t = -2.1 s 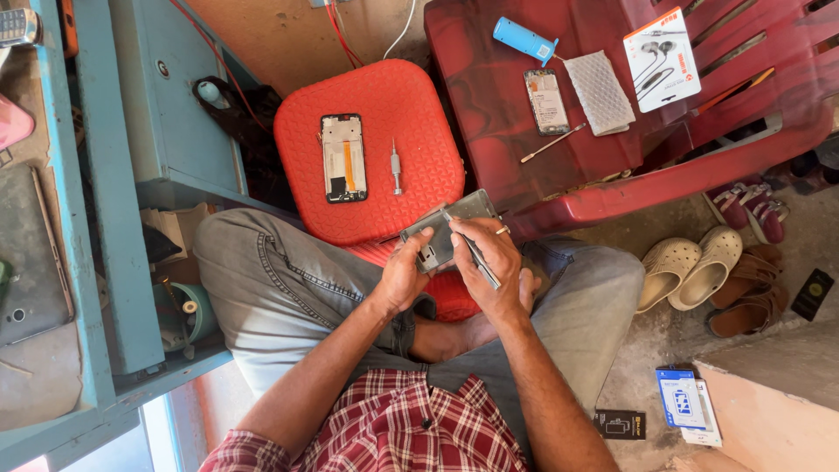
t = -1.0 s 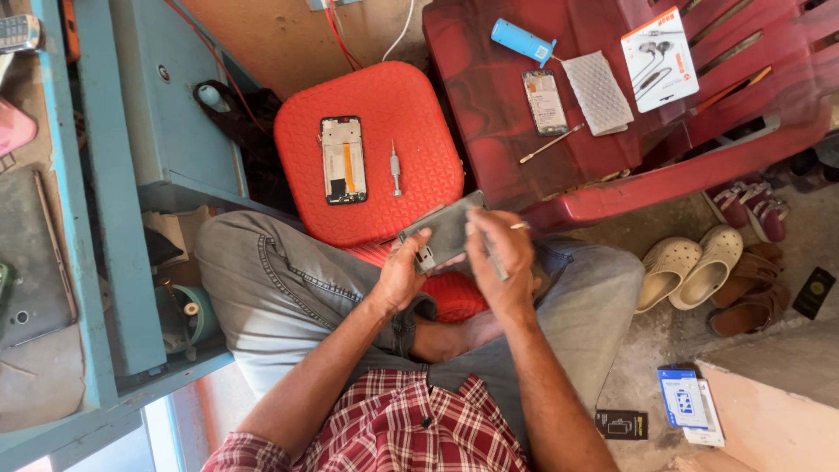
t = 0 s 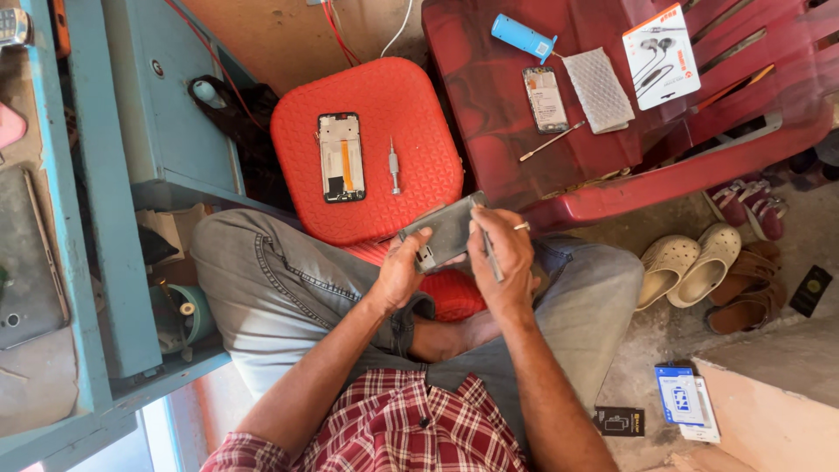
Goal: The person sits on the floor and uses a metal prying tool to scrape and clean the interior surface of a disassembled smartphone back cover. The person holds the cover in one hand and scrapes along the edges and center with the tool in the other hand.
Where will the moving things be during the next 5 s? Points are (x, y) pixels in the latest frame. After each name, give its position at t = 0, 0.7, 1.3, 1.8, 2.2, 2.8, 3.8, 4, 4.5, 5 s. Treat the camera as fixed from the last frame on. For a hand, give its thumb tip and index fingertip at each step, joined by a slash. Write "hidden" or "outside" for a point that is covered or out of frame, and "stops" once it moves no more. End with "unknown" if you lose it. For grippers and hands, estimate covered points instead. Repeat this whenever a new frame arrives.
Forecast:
metal prying tool: (488, 244) (481, 245) (479, 252) (466, 256) (497, 244) (496, 241) (493, 241) (491, 242) (467, 248) (463, 253)
right hand: (467, 230)/(467, 214) (465, 229)/(467, 212) (462, 229)/(464, 214) (455, 233)/(456, 220) (483, 221)/(488, 209) (481, 221)/(485, 208) (479, 220)/(483, 208) (477, 223)/(480, 209) (463, 232)/(464, 219) (449, 233)/(450, 220)

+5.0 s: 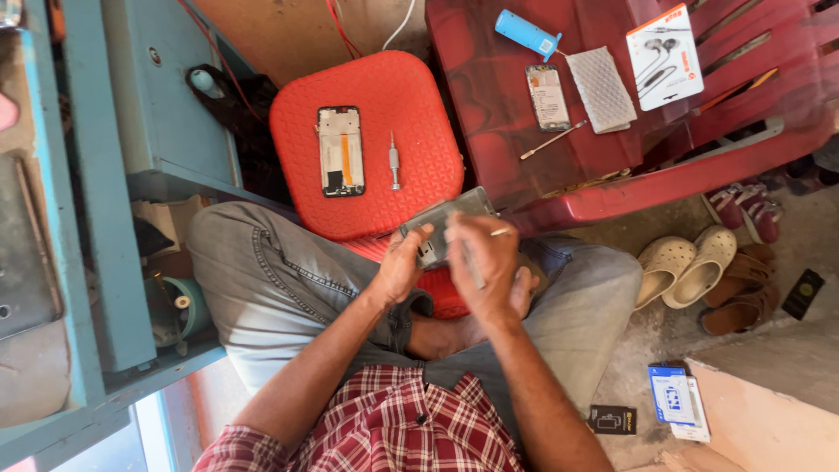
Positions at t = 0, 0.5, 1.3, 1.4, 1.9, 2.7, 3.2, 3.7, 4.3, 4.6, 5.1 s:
metal prying tool: (467, 252) (450, 259) (450, 261) (451, 260) (447, 262) stops
left hand: (424, 230)/(438, 225) (426, 233)/(439, 230) (428, 230)/(441, 225) (435, 235)/(442, 220) (443, 243)/(441, 202) (437, 241)/(442, 207) (437, 243)/(443, 211) (437, 241)/(442, 219) (439, 245)/(445, 233) (437, 242)/(443, 223) (436, 243)/(444, 235)
right hand: (452, 231)/(454, 218) (437, 239)/(438, 229) (433, 242)/(434, 228) (430, 244)/(431, 230) stops

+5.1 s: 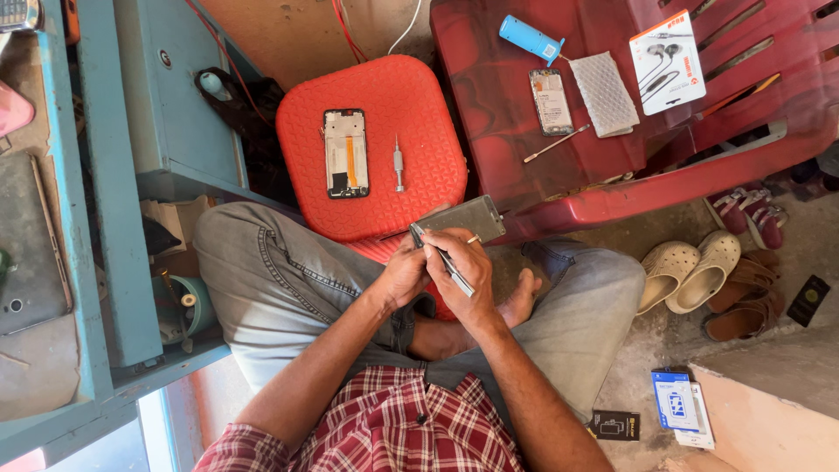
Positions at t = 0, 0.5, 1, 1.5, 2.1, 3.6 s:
metal prying tool: (446, 262) (447, 262) (451, 259) (453, 259) (454, 259) (461, 255)
right hand: (427, 247)/(428, 235) (428, 248)/(429, 235) (432, 245)/(433, 231) (434, 244)/(434, 231) (435, 244)/(436, 232) (443, 240)/(444, 227)

